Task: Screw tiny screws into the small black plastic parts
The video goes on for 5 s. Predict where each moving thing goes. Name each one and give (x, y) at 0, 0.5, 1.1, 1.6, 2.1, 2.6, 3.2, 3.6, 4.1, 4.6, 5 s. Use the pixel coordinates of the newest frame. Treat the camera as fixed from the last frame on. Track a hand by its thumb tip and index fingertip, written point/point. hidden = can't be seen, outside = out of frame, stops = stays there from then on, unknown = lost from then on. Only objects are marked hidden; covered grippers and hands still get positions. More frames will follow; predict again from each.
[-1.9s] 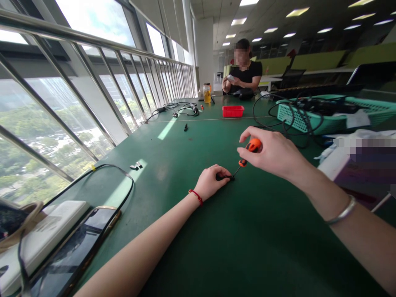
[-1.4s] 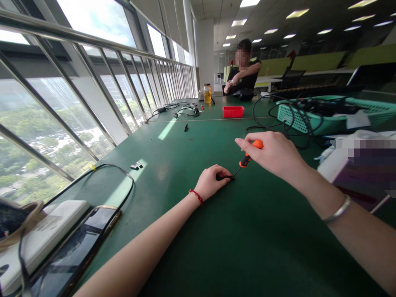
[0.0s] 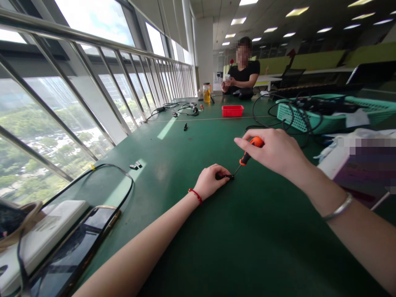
orange and black screwdriver: (247, 156) (247, 156) (244, 156) (241, 153) (237, 156) (239, 156) (240, 160) (237, 156) (238, 155) (241, 163) (244, 168)
left hand: (228, 180)/(230, 177) (228, 179)/(230, 177) (228, 179)/(230, 177) (227, 180)/(229, 177) (228, 179)/(230, 177) (228, 180)/(230, 177) (228, 180)/(229, 177) (228, 180)/(229, 178) (227, 180)/(229, 178) (227, 182)/(229, 179) (229, 189)/(231, 186)
right hand: (239, 143)/(245, 147) (241, 146)/(242, 146) (238, 146)/(239, 143) (240, 151)/(242, 147) (237, 153)/(238, 150) (234, 149)/(237, 151) (230, 154)/(233, 144) (229, 156)/(231, 143) (228, 153)/(234, 140) (232, 152)/(240, 146) (241, 159)/(245, 154)

